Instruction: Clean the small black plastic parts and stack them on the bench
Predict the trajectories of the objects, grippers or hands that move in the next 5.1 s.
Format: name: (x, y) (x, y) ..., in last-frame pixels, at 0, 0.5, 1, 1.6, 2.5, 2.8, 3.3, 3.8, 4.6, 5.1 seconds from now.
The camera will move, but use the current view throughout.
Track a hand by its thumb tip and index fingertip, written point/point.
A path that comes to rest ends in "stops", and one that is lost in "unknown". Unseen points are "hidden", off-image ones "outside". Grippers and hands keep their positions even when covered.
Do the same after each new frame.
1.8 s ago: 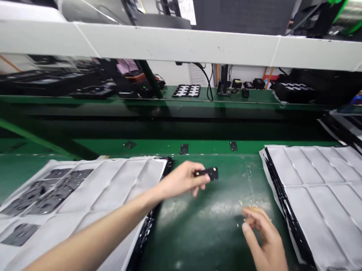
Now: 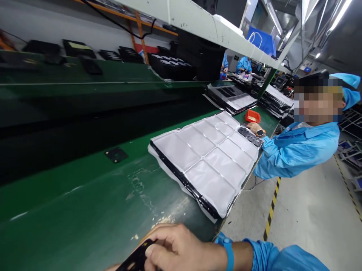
small black plastic plate: (137, 257) (127, 267) outside (146, 256) (144, 259) (140, 258) (138, 266) (124, 268) (168, 214) (150, 244)
right hand: (134, 257)/(142, 265) (142, 255)/outside (138, 265)/outside (151, 245)/(156, 266) (173, 228)/(157, 240) (177, 214)/(157, 218) (160, 234)/(149, 248) (169, 221)/(149, 224) (173, 214)/(174, 213) (162, 232)/(156, 239)

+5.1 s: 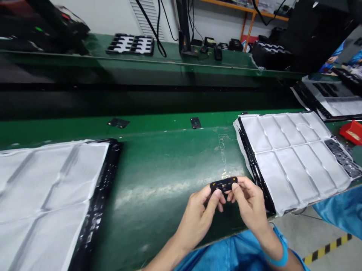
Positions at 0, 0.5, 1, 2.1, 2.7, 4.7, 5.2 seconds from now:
small black plastic plate: (224, 184) (221, 192) (221, 195) (216, 196) (215, 200) (166, 159) (166, 159)
small black plastic plate: hidden hidden hidden (6, 130) (6, 130) (6, 130) (55, 115)
left hand: (219, 190)/(222, 198) (221, 196)/(223, 214) (220, 198)/(221, 216) (208, 189)/(214, 197) (209, 196)/(217, 198) (112, 137)/(118, 137) unknown
right hand: (233, 183)/(227, 185) (230, 184)/(225, 187) (231, 185)/(228, 191) (224, 194)/(220, 194) (222, 187)/(222, 195) (210, 197)/(200, 197) unknown

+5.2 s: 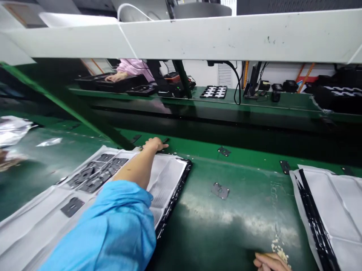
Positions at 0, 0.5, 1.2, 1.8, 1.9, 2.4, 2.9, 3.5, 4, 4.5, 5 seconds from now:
small black plastic plate: (182, 145) (200, 140) outside outside outside outside (282, 270) outside outside outside outside

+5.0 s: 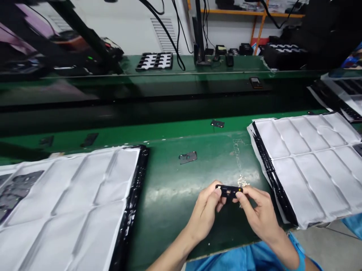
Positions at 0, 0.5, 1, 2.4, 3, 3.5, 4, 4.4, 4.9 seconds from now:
small black plastic plate: (229, 191) (227, 192) (229, 192) (232, 195) (231, 198) (230, 200) (229, 200) (230, 198) (231, 197)
right hand: (238, 193)/(234, 204) (237, 196)/(231, 204) (237, 193)/(233, 205) (240, 194)/(231, 190) (242, 195)/(233, 195) (238, 193)/(230, 195) (238, 195)/(229, 195) (239, 194)/(230, 194) (242, 197)/(231, 192)

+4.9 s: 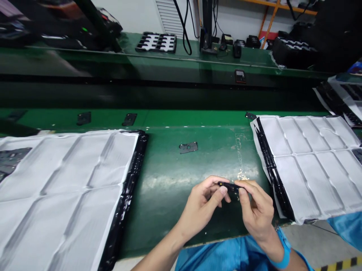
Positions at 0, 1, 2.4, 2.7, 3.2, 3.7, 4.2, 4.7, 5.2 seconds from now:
small black plastic plate: (232, 190) (235, 184) (225, 194) (222, 194) (220, 196) (187, 149) stops
small black plastic plate: (84, 118) (84, 118) (84, 118) (84, 118) (84, 118) (84, 118) (112, 114) (123, 113) (175, 108)
left hand: (227, 187)/(230, 186) (230, 180)/(236, 181) (219, 187)/(224, 191) (216, 186)/(221, 192) (216, 194)/(220, 198) (186, 147)/(183, 146) (141, 120)/(140, 119) (137, 106)/(130, 113) (180, 102)/(172, 116)
right hand: (243, 191)/(233, 185) (245, 184)/(236, 180) (234, 188)/(226, 188) (232, 187)/(223, 190) (228, 186)/(220, 191) (222, 193)/(216, 188) (224, 194)/(219, 192) (220, 196)/(214, 196) (222, 195)/(216, 191)

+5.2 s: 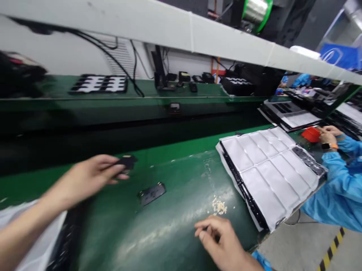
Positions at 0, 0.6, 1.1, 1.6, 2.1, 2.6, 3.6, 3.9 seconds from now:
small black plastic plate: (125, 163) (179, 245) (190, 233) (196, 222) (200, 218) (202, 213) stops
left hand: (134, 148)/(127, 163) (192, 236)/(197, 248) (198, 233)/(203, 242) (202, 232)/(206, 242) (204, 225)/(208, 233) (201, 213)/(210, 225) (201, 210)/(211, 220) (201, 211)/(211, 219)
right hand: (201, 233)/(194, 231) (203, 227)/(195, 235) (209, 221)/(201, 232) (212, 216)/(207, 230) (215, 222)/(207, 222) (217, 213)/(208, 219) (218, 215)/(208, 218) (219, 214)/(210, 215)

